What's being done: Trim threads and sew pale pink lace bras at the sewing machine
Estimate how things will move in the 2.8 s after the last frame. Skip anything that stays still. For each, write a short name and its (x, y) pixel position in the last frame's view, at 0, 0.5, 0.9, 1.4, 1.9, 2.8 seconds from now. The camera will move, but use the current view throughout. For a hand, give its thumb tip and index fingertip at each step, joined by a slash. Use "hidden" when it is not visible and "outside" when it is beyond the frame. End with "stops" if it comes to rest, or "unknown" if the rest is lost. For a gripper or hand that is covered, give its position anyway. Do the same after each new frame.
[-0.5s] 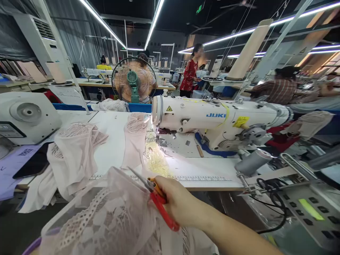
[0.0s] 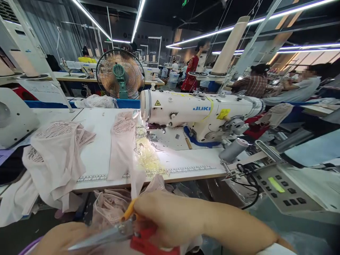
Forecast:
red and orange handled scissors: (127, 230) (143, 174) (142, 174) (137, 174) (133, 168) (131, 169)
pale pink lace bra: (112, 230) (112, 224) (123, 217) (132, 211) (127, 210) (124, 212)
right hand: (149, 245)/(147, 233) (149, 182)/(154, 176) (147, 184)/(153, 177) (144, 181)/(149, 176) (139, 179)/(145, 174) (137, 179)/(143, 173)

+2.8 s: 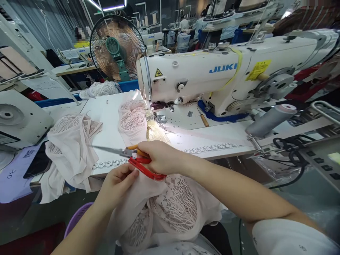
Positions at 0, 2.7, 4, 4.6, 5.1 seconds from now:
red and orange handled scissors: (134, 157) hidden (182, 196) (159, 169) (145, 160)
pale pink lace bra: (132, 198) (168, 222) (130, 237) (131, 252) (135, 238)
left hand: (137, 171)/(140, 173) (145, 206)/(152, 210) (109, 195)/(106, 183) (137, 193)/(130, 179) (132, 182)/(129, 174)

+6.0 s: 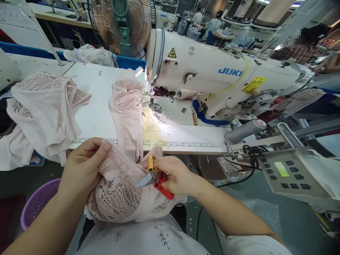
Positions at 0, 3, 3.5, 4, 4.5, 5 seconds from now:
red and orange handled scissors: (154, 178) hidden (164, 148) (167, 141) (164, 148) (164, 148)
pale pink lace bra: (123, 190) (127, 168) (127, 168) (127, 170) (127, 173) (126, 175)
left hand: (115, 144)/(108, 145) (141, 134)/(133, 140) (143, 134)/(135, 141) (140, 133)/(133, 139) (136, 138)/(132, 145) (136, 140)/(132, 145)

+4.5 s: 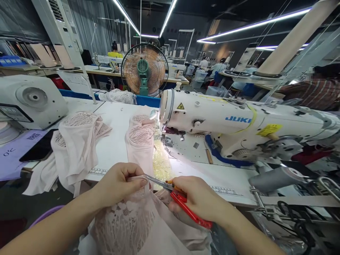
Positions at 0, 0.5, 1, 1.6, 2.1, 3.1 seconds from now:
red and orange handled scissors: (176, 193) (176, 193) (178, 188) (162, 226) (182, 248) (153, 232)
pale pink lace bra: (135, 223) (135, 225) (136, 224) (127, 221) outside outside
left hand: (148, 181)/(143, 186) (148, 184)/(144, 187) (147, 177)/(142, 182) (130, 178)/(127, 180) (85, 229)/(82, 235) (143, 233)/(146, 236)
right hand: (169, 205)/(185, 198) (169, 206)/(186, 199) (168, 203)/(182, 199) (161, 222)/(160, 218) (163, 242)/(176, 245) (156, 245)/(168, 245)

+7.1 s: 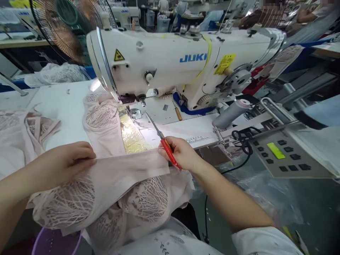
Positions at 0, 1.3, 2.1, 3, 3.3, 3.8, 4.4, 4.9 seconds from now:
red and orange handled scissors: (164, 142) (172, 147) (152, 176) (154, 154) (151, 157) (159, 161) (163, 164) (164, 178)
pale pink lace bra: (98, 188) (80, 186) (86, 162) (53, 226) (106, 204) (129, 198) (135, 199) (124, 197)
right hand: (159, 152)/(164, 152) (155, 152)/(157, 155) (156, 165)/(143, 164) (144, 176)/(149, 169) (150, 175)/(154, 170) (155, 173)/(166, 169) (157, 181)/(164, 166) (160, 200)/(169, 182)

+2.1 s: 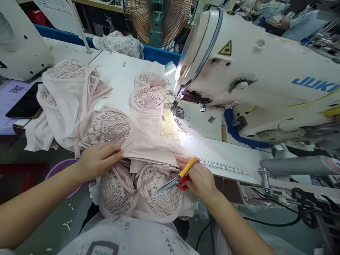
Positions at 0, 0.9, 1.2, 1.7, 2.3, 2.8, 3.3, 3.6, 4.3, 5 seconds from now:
red and orange handled scissors: (180, 179) (212, 167) (192, 164) (200, 172) (205, 177) (198, 190) (189, 186) (186, 185) (194, 185) (216, 191)
pale pink lace bra: (125, 135) (103, 178) (129, 179) (145, 186) (153, 191) (150, 185) (147, 184) (146, 183) (148, 182) (146, 180)
right hand: (187, 171)/(175, 164) (196, 184)/(199, 178) (185, 180)/(192, 178) (192, 181)/(207, 184) (195, 192)/(204, 180) (188, 209)/(202, 197) (191, 202)/(194, 196) (184, 199)/(188, 194) (185, 196)/(197, 196) (198, 189)/(202, 188)

